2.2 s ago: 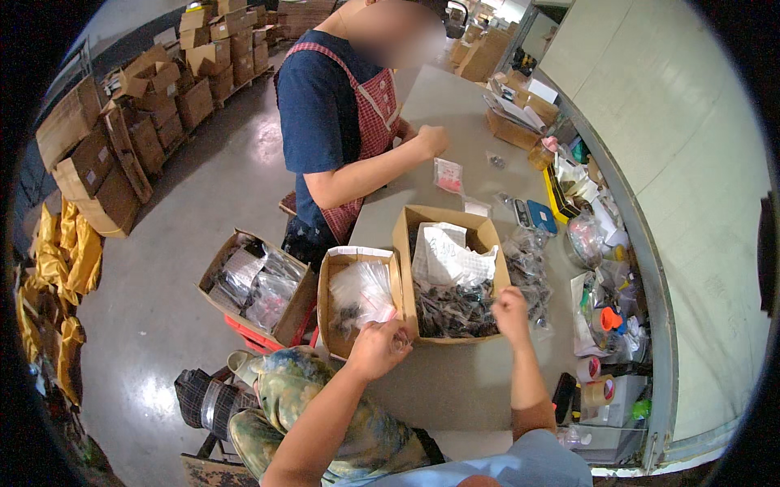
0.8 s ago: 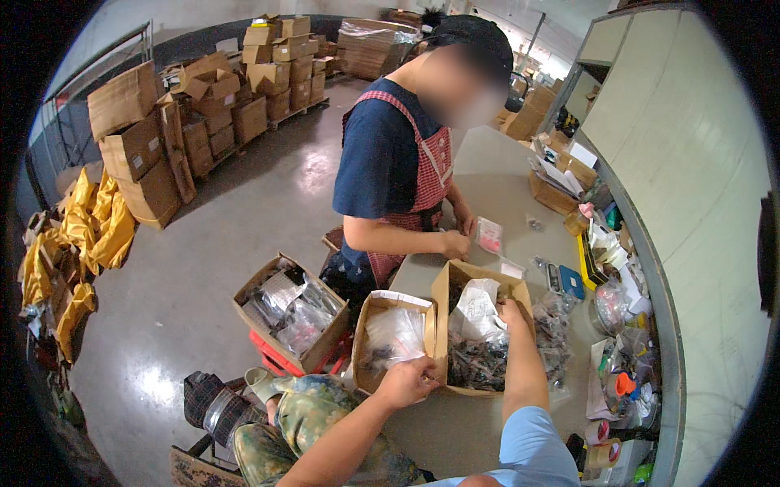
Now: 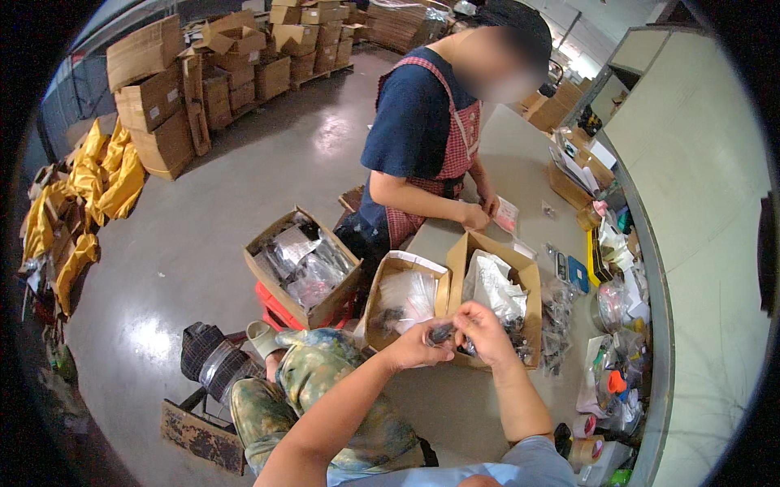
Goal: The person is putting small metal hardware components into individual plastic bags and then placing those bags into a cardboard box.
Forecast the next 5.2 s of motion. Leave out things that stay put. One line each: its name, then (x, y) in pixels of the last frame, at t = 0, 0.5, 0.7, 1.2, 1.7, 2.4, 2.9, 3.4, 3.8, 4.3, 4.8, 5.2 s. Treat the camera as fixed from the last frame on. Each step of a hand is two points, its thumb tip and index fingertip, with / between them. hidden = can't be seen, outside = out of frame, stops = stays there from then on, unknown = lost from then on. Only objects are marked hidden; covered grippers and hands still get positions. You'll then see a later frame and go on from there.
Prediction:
small clear zip bag: (433, 340) (428, 348) (428, 354) (420, 363) (415, 369) (437, 344) (434, 336) (429, 337) (430, 340) (430, 335) (544, 311) hidden
bunch of small dark metal parts: (442, 331) (439, 333) (435, 340) (422, 360) hidden hidden hidden hidden hidden hidden hidden hidden
left hand: (453, 357)/(455, 331) (446, 360)/(456, 325) (447, 358)/(457, 321) (435, 334)/(445, 307) (436, 340)/(443, 306) (442, 328)/(451, 328) (434, 318)/(438, 320) (433, 320)/(435, 323) (435, 323)/(435, 328) (426, 316)/(427, 324) (419, 335)/(411, 330) (411, 330)/(402, 330)
right hand: (456, 318)/(454, 320) (453, 328)/(455, 296) (443, 341)/(440, 316) (437, 364)/(442, 350) (429, 362)/(428, 350) (450, 333)/(455, 325) (444, 331)/(448, 325) (434, 336)/(439, 330) (436, 332)/(440, 329) (446, 338)/(449, 338) (565, 309)/(563, 316) (498, 326)/(502, 331)

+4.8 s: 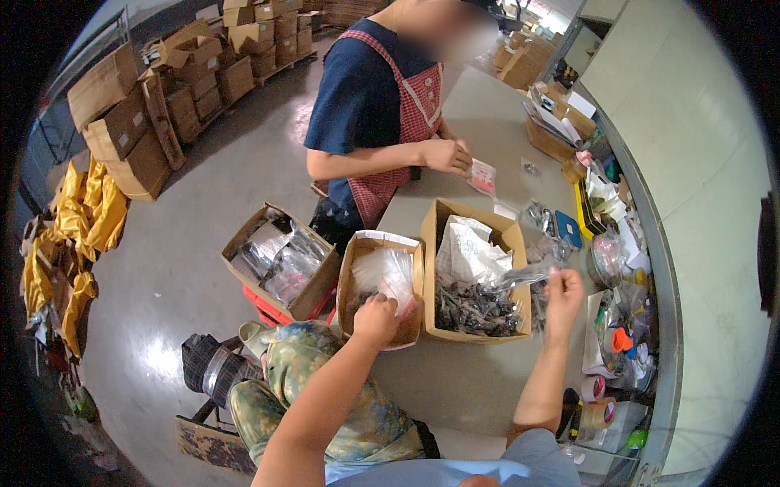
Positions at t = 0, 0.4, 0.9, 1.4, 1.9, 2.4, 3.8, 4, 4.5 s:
small clear zip bag: hidden hidden (401, 310) (404, 310) (409, 320) (412, 321) stops
left hand: (400, 315)/(391, 310) (392, 309)/(383, 311) (398, 300)/(394, 300) (408, 311)/(404, 303) (411, 330)/(413, 302) (418, 331)/(417, 308) (426, 327)/(421, 306) (426, 322)/(421, 302) (432, 334)/(433, 314)
right hand: (552, 271)/(551, 279) (481, 297)/(486, 301) (427, 309)/(434, 311) (415, 318)/(416, 309) (412, 347)/(408, 330) (516, 294)/(515, 291) (484, 265)/(485, 261) (496, 271)/(499, 268) (459, 283)/(462, 273)

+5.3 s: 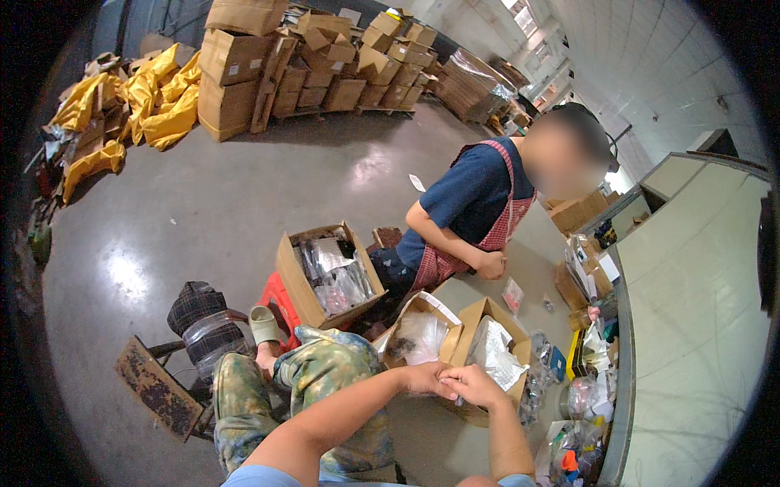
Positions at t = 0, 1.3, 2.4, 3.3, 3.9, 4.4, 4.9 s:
small clear zip bag: (436, 391) (426, 399) (444, 380) (442, 377) (438, 379) (442, 375) (537, 394)
left hand: (455, 398)/(460, 386) (458, 387)/(469, 376) (452, 367)/(453, 370) (449, 360)/(446, 364) (448, 366)/(445, 370) (441, 361)/(439, 364) (418, 375)/(415, 366)
right hand: (446, 382)/(443, 378) (445, 396)/(442, 394) (458, 372)/(456, 372) (454, 372)/(458, 361) (453, 374)/(455, 372) (457, 385)/(460, 385) (549, 398)/(548, 399)

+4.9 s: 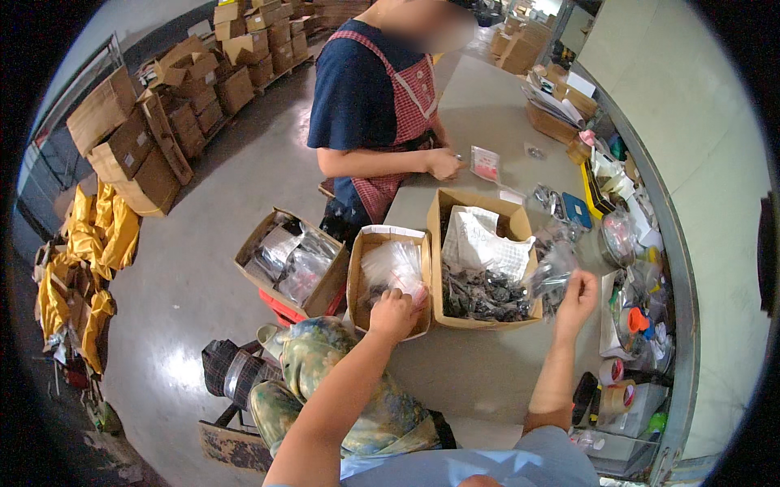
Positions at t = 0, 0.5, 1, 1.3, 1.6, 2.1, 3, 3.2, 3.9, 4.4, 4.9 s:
small clear zip bag: hidden (412, 298) (413, 301) (421, 304) (420, 313) (421, 313) (424, 313) (428, 312) (430, 309) (423, 317) (416, 330)
bunch of small dark metal parts: hidden hidden hidden hidden hidden hidden (527, 202) (521, 212) (504, 244) (439, 289) (426, 287)
left hand: (413, 312)/(405, 304) (403, 290)/(405, 289) (423, 299)/(410, 302) (425, 308)/(417, 300) (428, 319)/(424, 305) (431, 337)/(434, 314) (431, 326)/(430, 302) (442, 323)/(440, 298) (435, 322)/(432, 298) (443, 332)/(442, 305) (434, 334)/(444, 308)
right hand: (569, 275)/(568, 276) (494, 297)/(498, 293) (448, 311)/(450, 305) (435, 312)/(435, 300) (424, 323)/(427, 313) (428, 355)/(430, 342) (519, 207)/(523, 210) (511, 240)/(512, 239) (506, 246)/(506, 246) (449, 283)/(450, 282) (428, 296)/(420, 268)

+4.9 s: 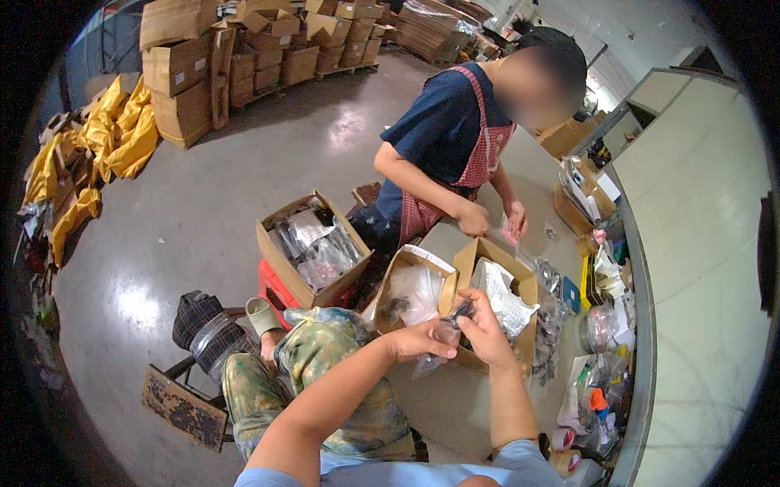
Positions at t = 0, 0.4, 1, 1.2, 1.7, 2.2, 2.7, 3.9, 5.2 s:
small clear zip bag: (435, 348) (425, 360) (450, 329) (451, 338) (443, 341) (446, 344) (465, 341) hidden hidden
bunch of small dark metal parts: (462, 313) (429, 352) hidden hidden hidden hidden hidden hidden hidden
left hand: (452, 356)/(464, 337) (448, 330)/(458, 316) (457, 332)/(459, 314) (452, 328)/(457, 323) (449, 326)/(448, 326) (450, 334)/(450, 336) (443, 317)/(442, 323) (436, 314)/(434, 311) (440, 347)/(448, 329)
right hand: (462, 322)/(463, 296) (454, 332)/(453, 330) (461, 332)/(461, 327) (461, 332)/(463, 326) (456, 333)/(461, 331) (455, 341)/(460, 338) (483, 345)/(489, 347) (494, 345)/(497, 348) (442, 363)/(445, 351)

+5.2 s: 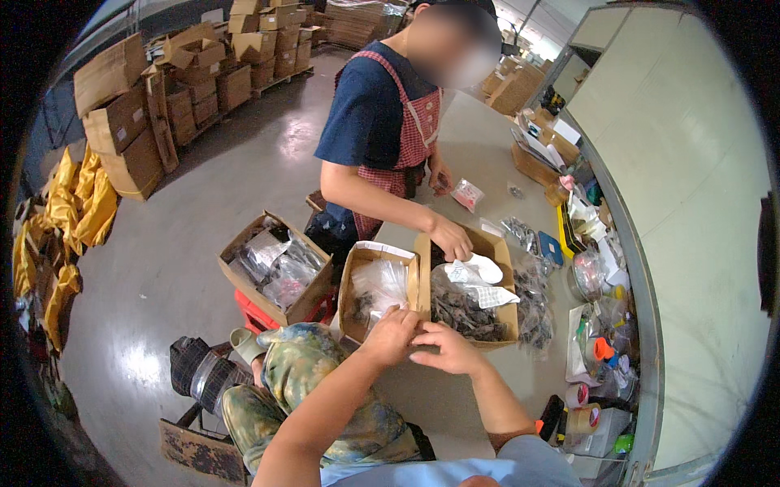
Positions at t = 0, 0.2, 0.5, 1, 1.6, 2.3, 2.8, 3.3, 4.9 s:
bunch of small dark metal parts: hidden hidden hidden (518, 258) (486, 277) (476, 288) (418, 318) (407, 324) hidden
left hand: (416, 338)/(419, 318) (418, 334)/(418, 311) (415, 326)/(415, 305) (417, 329)/(408, 320) (427, 331)/(419, 311) (429, 340)/(429, 313) (429, 335)/(432, 316) (426, 336)/(432, 311) (420, 315)/(423, 318)
right hand: (419, 355)/(421, 342) (481, 308)/(487, 316) (481, 313)/(489, 320) (519, 246)/(516, 244) (477, 282)/(479, 282) (483, 276)/(488, 278) (434, 308)/(439, 306) (430, 318)/(425, 312) (427, 324)/(430, 319)

